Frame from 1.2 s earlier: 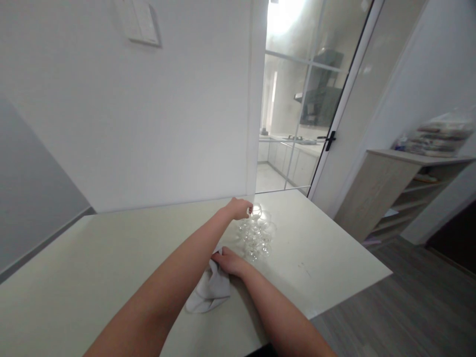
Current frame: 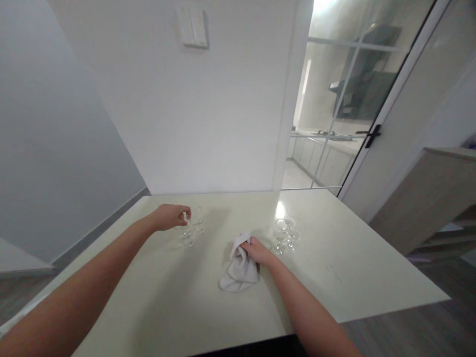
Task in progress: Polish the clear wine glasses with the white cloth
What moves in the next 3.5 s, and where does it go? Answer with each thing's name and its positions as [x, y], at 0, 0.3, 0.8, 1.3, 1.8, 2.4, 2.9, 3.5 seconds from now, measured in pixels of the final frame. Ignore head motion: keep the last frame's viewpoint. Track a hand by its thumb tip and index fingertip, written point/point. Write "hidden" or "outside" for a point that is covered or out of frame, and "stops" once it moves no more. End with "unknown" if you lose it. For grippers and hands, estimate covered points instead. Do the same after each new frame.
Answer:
bunch of clear wine glasses: [191, 231] [186, 230] [182, 228] stops
bunch of clear wine glasses: [285, 235] [285, 235] [285, 235] [286, 235] [251, 220] [208, 234] [201, 238] [197, 239]
left hand: [186, 223]/[187, 219] [178, 225]/[183, 218] [259, 219]/[269, 214] [284, 224]/[289, 229] [247, 212]/[250, 215] [207, 224]/[210, 228] [201, 229]/[205, 231] [217, 224]/[224, 223]

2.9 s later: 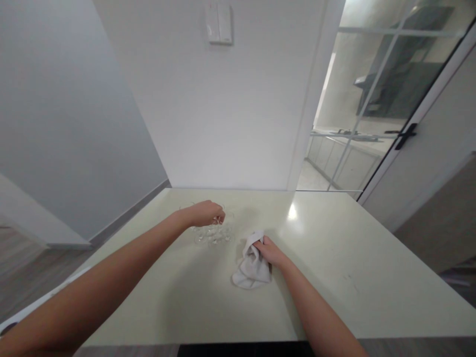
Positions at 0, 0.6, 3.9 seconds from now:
left hand: [216, 222]/[219, 225] [233, 219]/[239, 219] [267, 246]/[267, 241]

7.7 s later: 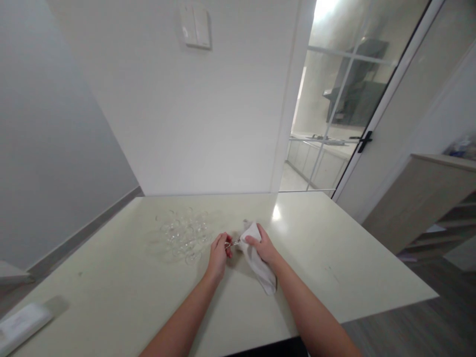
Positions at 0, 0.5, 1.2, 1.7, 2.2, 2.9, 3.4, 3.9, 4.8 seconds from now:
white cloth: [256, 257] [258, 259] [258, 270] [259, 271] [259, 270] [263, 254] [258, 255] [257, 256] [254, 240]
clear wine glass: [240, 242] [244, 247] [245, 250] [246, 251] [246, 251] [238, 237] [240, 242] [240, 242] [250, 241]
left hand: [229, 233]/[232, 241] [231, 233]/[233, 243] [233, 237]/[234, 247] [232, 236]/[234, 247] [232, 236]/[234, 247] [219, 231]/[224, 240] [226, 233]/[228, 243] [223, 233]/[227, 243] [248, 243]/[249, 248]
right hand: [250, 234]/[249, 227] [258, 225]/[252, 231] [249, 249]/[251, 250] [249, 250]/[252, 252] [247, 250]/[249, 252] [258, 223]/[251, 233] [250, 241]/[246, 235] [250, 238]/[247, 242] [254, 230]/[256, 226]

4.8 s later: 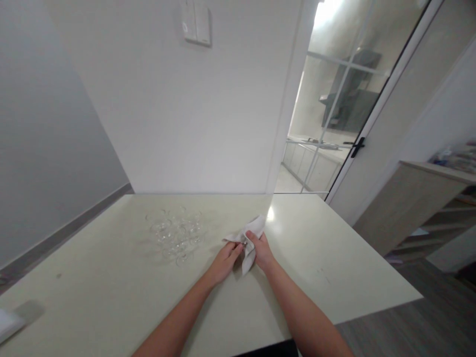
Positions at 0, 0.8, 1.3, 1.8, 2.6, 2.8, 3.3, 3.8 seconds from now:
white cloth: [248, 242] [237, 251] [238, 252] [240, 257] [244, 263] [243, 251] [244, 254] [248, 258]
clear wine glass: [244, 243] [231, 244] [232, 241] [233, 240] [233, 240] [233, 238] [235, 242] [240, 249]
left hand: [241, 245]/[243, 250] [228, 235]/[231, 230] [235, 244]/[229, 230] [235, 245]/[232, 229] [229, 238]/[231, 228] [227, 238]/[225, 223] [234, 243]/[224, 222] [246, 260]/[244, 235]
right hand: [248, 232]/[250, 228] [231, 255]/[229, 238] [230, 255]/[226, 240] [231, 257]/[228, 244] [237, 252]/[235, 262] [244, 236]/[243, 234] [247, 231]/[234, 236] [240, 239]/[240, 237]

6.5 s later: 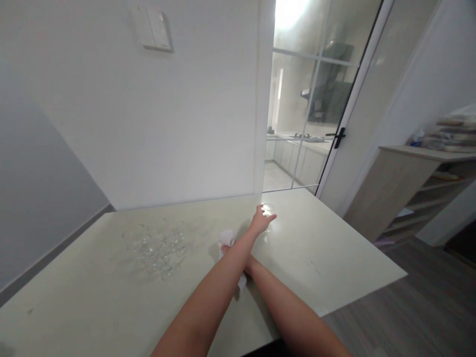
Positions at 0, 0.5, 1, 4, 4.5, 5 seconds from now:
white cloth: [229, 248] [232, 243] [235, 238] hidden [242, 247] [237, 255]
clear wine glass: [266, 215] [268, 216] [264, 226] stops
left hand: [278, 216]/[264, 206] [275, 228]/[265, 215] [244, 248]/[241, 234] [217, 243]/[220, 244] [221, 243]/[222, 236] [198, 235]/[205, 241]

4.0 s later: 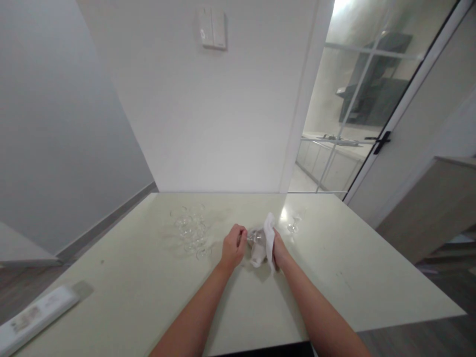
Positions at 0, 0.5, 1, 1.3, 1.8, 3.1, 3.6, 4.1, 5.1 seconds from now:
white cloth: hidden [267, 242] [263, 248] [261, 256] [263, 258] [264, 256] [260, 239] [260, 238] [261, 263]
left hand: [246, 233]/[248, 235] [249, 234]/[250, 228] [228, 223]/[233, 230] [239, 227]/[244, 233] [243, 231]/[247, 236] [243, 232]/[247, 236] [237, 226]/[240, 230] [246, 228]/[247, 236] [255, 237]/[255, 226]

